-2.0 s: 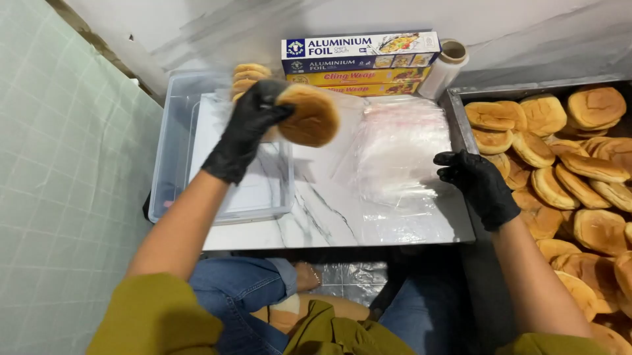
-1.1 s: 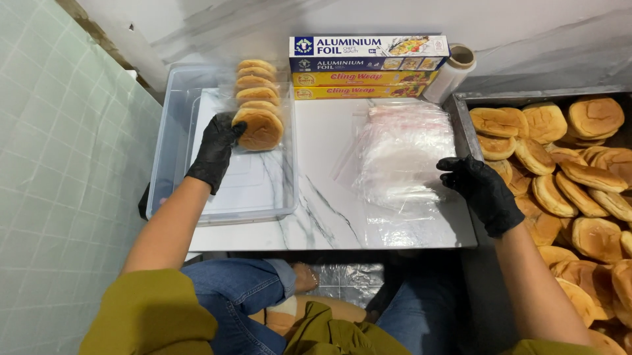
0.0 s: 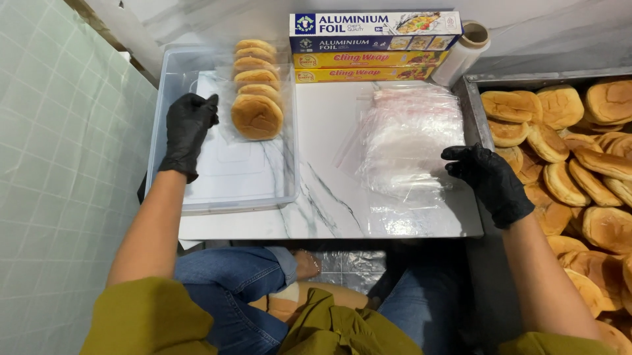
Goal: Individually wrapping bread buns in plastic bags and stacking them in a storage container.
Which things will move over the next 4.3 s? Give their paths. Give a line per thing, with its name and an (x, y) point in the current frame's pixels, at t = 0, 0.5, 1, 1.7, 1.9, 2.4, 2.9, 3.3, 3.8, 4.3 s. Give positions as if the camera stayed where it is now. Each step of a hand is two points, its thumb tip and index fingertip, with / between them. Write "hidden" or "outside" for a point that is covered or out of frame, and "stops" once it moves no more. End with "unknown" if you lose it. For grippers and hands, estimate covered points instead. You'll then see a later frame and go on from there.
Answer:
clear plastic bag: hidden hidden hidden (430, 155) (425, 158) (433, 166) (424, 164) (423, 176) (420, 188) (421, 187)
left hand: (218, 96)/(211, 112) (259, 136)/(264, 127) (273, 132)/(274, 130) (423, 163)/(420, 130) (412, 161)/(417, 137) (439, 180)/(458, 159) (427, 149)/(405, 104) (420, 144)/(421, 133) (424, 146)/(423, 149) (418, 153)/(417, 149)
right hand: (478, 151)/(455, 154) (474, 153)/(451, 153) (474, 149)/(451, 151) (495, 144)/(476, 139) (492, 145)/(472, 146) (477, 144)/(457, 137) (465, 146)/(460, 141) (468, 139)/(471, 146) (461, 149)/(466, 149) (467, 149)/(472, 149)

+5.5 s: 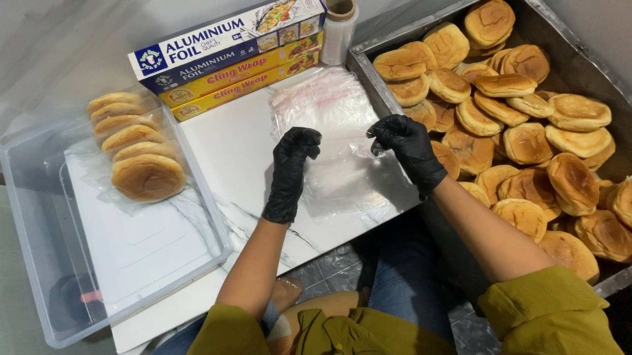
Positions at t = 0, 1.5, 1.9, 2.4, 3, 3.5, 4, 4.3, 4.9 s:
clear plastic bag: (343, 175) (351, 161) (347, 181) (347, 180) (349, 184) (350, 184) (346, 181) (346, 175) (349, 167)
left hand: (312, 136)/(312, 134) (333, 147)/(331, 158) (327, 141)/(328, 121) (332, 144)/(336, 134) (332, 148)/(335, 143) (334, 149)/(332, 145) (326, 149)/(325, 149) (323, 146)/(319, 145) (334, 150)/(330, 147)
right hand: (370, 129)/(372, 124) (387, 114)/(389, 115) (372, 131)/(375, 126) (370, 132)/(370, 133) (364, 136)/(368, 123) (363, 140)/(366, 122) (366, 151)/(361, 128) (363, 151)/(365, 123) (384, 120)/(382, 101)

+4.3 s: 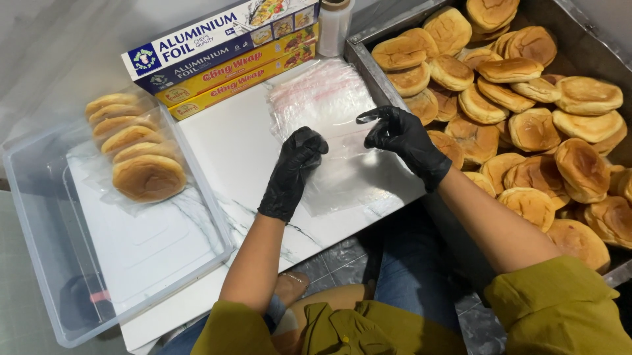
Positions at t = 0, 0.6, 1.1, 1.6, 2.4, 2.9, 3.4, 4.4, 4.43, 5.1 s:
clear plastic bag: (345, 169) (348, 160) (332, 149) (334, 151) (349, 168) (351, 172) (351, 156) (356, 143) stops
left hand: (321, 139)/(316, 139) (332, 143)/(328, 140) (298, 125)/(288, 121) (291, 128)/(286, 120) (334, 146)/(326, 134) (329, 142)/(326, 136) (330, 145)/(326, 138) (335, 147)/(328, 141) stops
right hand: (362, 144)/(362, 115) (381, 111)/(379, 91) (354, 146)/(357, 122) (355, 125)/(356, 128) (362, 140)/(360, 111) (360, 136)/(365, 126) (399, 98)/(398, 103) (492, 75)/(518, 61) (491, 75)/(517, 60) (514, 76)/(527, 81)

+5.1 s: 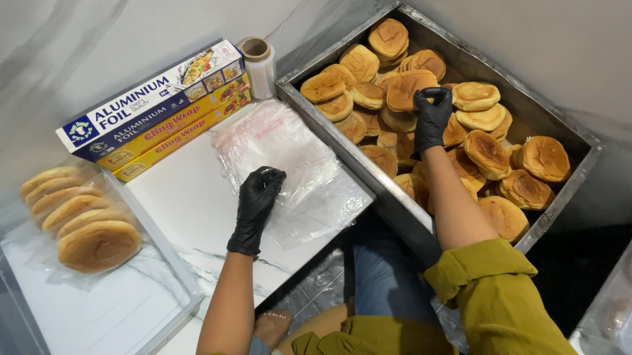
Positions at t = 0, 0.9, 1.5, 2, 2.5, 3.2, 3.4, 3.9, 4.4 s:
clear plastic bag: (303, 172) (297, 206) (296, 211) (292, 209) (292, 209) (303, 217) stops
golden bread bun: (411, 91) (296, 177) (288, 172) (284, 168) (282, 167) (298, 181) (299, 182) (294, 178) (294, 176)
left hand: (283, 176)/(279, 172) (279, 178)/(280, 169) (285, 174)/(277, 172) (278, 171)/(271, 168) (277, 169)/(268, 164) (296, 180)/(290, 178) (298, 182)/(291, 181) (285, 171)/(284, 169) (278, 170)/(281, 165)
right hand: (418, 90)/(429, 93) (297, 165)/(293, 156) (298, 196)/(288, 132) (292, 175)/(291, 127) (300, 199)/(285, 165) (304, 158)/(293, 151) (297, 159)/(295, 155) (290, 178)/(287, 153) (294, 183)/(291, 158)

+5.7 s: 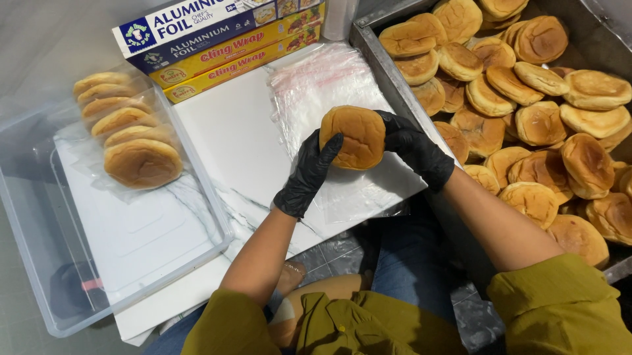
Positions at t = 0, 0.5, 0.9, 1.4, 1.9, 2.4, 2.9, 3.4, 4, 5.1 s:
left hand: (348, 131)/(346, 130) (352, 134)/(347, 136) (354, 136)/(348, 137) (357, 136)/(349, 136) (347, 127)/(342, 133) (374, 159)/(348, 130) (329, 131)/(340, 134) (341, 135)/(334, 122) (338, 136)/(332, 126) (332, 130)/(328, 123)
right hand: (372, 145)/(362, 114) (355, 146)/(357, 104) (354, 143)/(360, 101) (374, 145)/(365, 91) (352, 149)/(352, 112) (355, 142)/(359, 108) (361, 134)/(358, 120) (360, 133)/(355, 104) (356, 141)/(359, 99) (351, 142)/(340, 122)

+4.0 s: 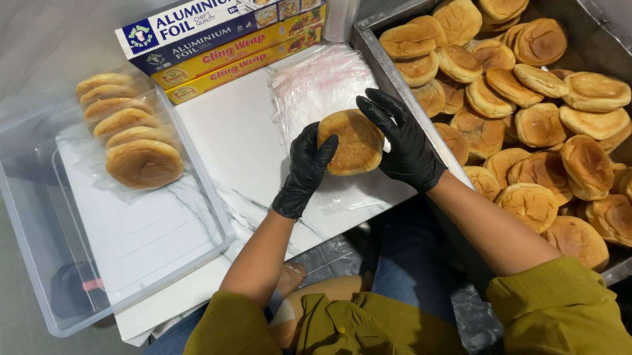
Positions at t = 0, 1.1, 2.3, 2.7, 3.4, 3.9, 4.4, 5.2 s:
clear plastic bag: (344, 185) (343, 184) (332, 177) (339, 179) (338, 181) (340, 181) (340, 182) (344, 169)
golden bread bun: (350, 142) (345, 141) (330, 127) (336, 134) (337, 139) (341, 141) (338, 140) (387, 105)
left hand: (339, 137)/(333, 127) (333, 131)/(329, 124) (319, 120)/(313, 116) (322, 126)/(315, 119) (323, 130)/(319, 121) (339, 140)/(323, 127) (334, 134)/(324, 125) (311, 136)/(332, 136)
right hand: (357, 141)/(359, 99) (352, 143)/(341, 122) (344, 155)/(325, 164) (396, 110)/(384, 99) (351, 160)/(359, 94) (353, 158)/(356, 108) (371, 134)/(371, 91) (401, 110)/(389, 110)

